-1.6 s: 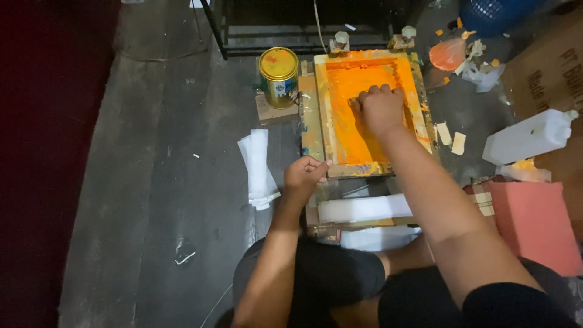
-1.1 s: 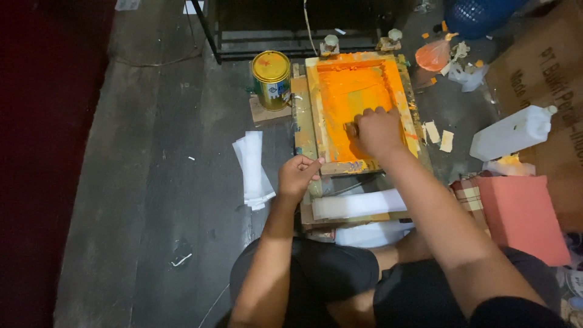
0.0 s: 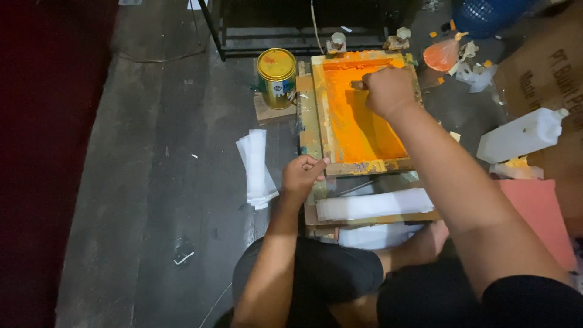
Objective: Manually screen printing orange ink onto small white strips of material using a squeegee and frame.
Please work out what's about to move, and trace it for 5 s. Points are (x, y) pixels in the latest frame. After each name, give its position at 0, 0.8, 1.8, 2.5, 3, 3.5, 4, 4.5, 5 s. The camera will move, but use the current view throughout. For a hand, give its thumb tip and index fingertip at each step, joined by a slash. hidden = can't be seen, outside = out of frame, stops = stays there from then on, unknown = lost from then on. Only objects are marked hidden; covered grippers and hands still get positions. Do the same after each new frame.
wooden squeegee: (375, 84) (377, 130) (379, 110) (377, 129) (376, 160) (379, 93) (373, 133) (378, 160) (381, 164)
right hand: (373, 96)/(372, 91) (368, 134)/(367, 128) (380, 117)/(375, 115) (369, 142)/(364, 131) (374, 169)/(368, 155) (378, 100)/(372, 94) (370, 142)/(366, 132) (377, 171)/(370, 158) (387, 173)/(376, 156)

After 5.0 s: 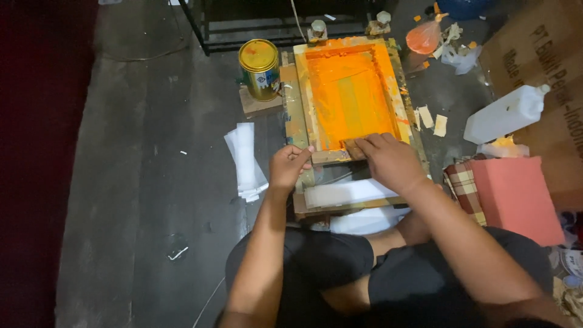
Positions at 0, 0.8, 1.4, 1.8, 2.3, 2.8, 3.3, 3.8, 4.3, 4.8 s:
wooden squeegee: (366, 148) (413, 132) (409, 135) (398, 137) (401, 137) (409, 131) (427, 108) (440, 51) (435, 48) (434, 49)
wooden screen printing frame with orange ink: (349, 98) (349, 98) (349, 98) (349, 98) (349, 98) (356, 99) (362, 89) (363, 60) stops
translucent white strip: hidden hidden hidden hidden hidden hidden (371, 150) (371, 150) (357, 119) (357, 125)
left hand: (311, 150)/(305, 158) (318, 168)/(306, 158) (316, 168)/(308, 159) (318, 167)/(308, 159) (318, 168)/(310, 159) (315, 168)/(304, 160) (316, 167)/(307, 162) (323, 171)/(317, 163) (352, 173)/(352, 155) (345, 170)/(350, 169)
right hand: (372, 157)/(360, 141) (420, 144)/(411, 126) (414, 142)/(404, 131) (398, 156)/(392, 139) (397, 153)/(395, 138) (405, 152)/(401, 137) (416, 131)/(419, 111) (436, 80)/(443, 45) (433, 70)/(443, 33) (434, 72)/(445, 35)

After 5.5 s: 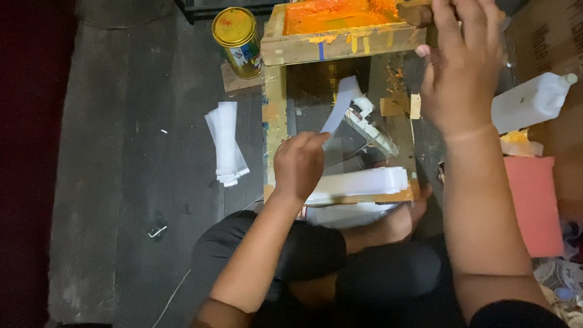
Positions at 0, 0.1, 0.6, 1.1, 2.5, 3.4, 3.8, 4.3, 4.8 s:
wooden squeegee: (422, 14) (421, 15) (426, 39) (418, 90) (398, 114) stops
wooden screen printing frame with orange ink: (344, 25) (344, 26) (348, 34) (343, 60) (338, 71) stops
translucent white strip: (340, 108) (347, 115) (364, 157) (376, 170) (358, 90) (387, 116) (402, 125) (395, 121) (381, 116)
left hand: (316, 146)/(326, 136) (316, 148)/(325, 138) (308, 150)/(313, 144) (299, 149)/(295, 142) (332, 147)/(328, 143) (358, 172)/(351, 166) (366, 177)/(359, 169) (340, 156)/(338, 150) (325, 144)/(322, 139)
right hand: (424, 43)/outside (421, 42)/outside (419, 70)/(426, 30) (409, 119)/(405, 78) (352, 153)/(347, 142) (386, 128)/(383, 124) (419, 111)/(416, 111) (441, 104)/(440, 104) (432, 111)/(438, 106)

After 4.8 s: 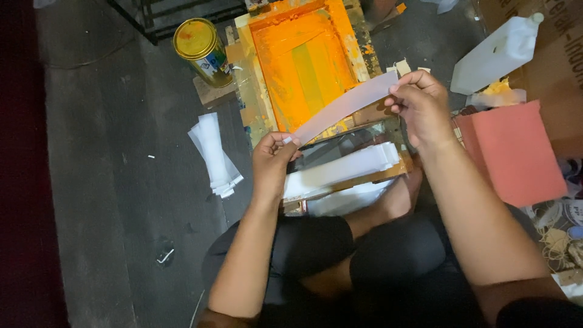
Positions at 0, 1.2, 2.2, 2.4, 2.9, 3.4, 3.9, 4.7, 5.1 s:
translucent white strip: (342, 105) (332, 105) (325, 111) (321, 114) (276, 136) (195, 136) (200, 137) (203, 137) (205, 142)
left hand: (297, 143)/(293, 138) (278, 139)/(279, 129) (280, 135)/(269, 121) (273, 138)/(270, 129) (239, 188)/(238, 180) (203, 174)/(199, 174) (218, 170)/(211, 165) (216, 168)/(209, 165) (213, 176)/(203, 172)
right hand: (393, 88)/(398, 82) (388, 88)/(389, 79) (377, 97)/(380, 84) (375, 97)/(376, 88) (307, 109)/(299, 97) (180, 118)/(163, 119) (186, 130)/(183, 122) (202, 135)/(178, 119) (293, 152)/(280, 131)

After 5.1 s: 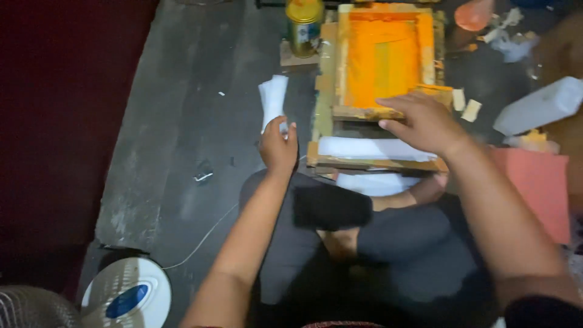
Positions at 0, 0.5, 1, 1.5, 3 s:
translucent white strip: hidden (373, 152) (373, 152) (373, 151) (390, 125)
left hand: (293, 128)/(286, 122) (349, 164)/(351, 149) (348, 159)/(351, 150) (349, 158)/(353, 152) (378, 140)/(354, 121)
right hand: (384, 125)/(378, 105) (406, 160)/(399, 144) (405, 161)/(395, 146) (409, 160)/(399, 149) (395, 141)/(394, 139)

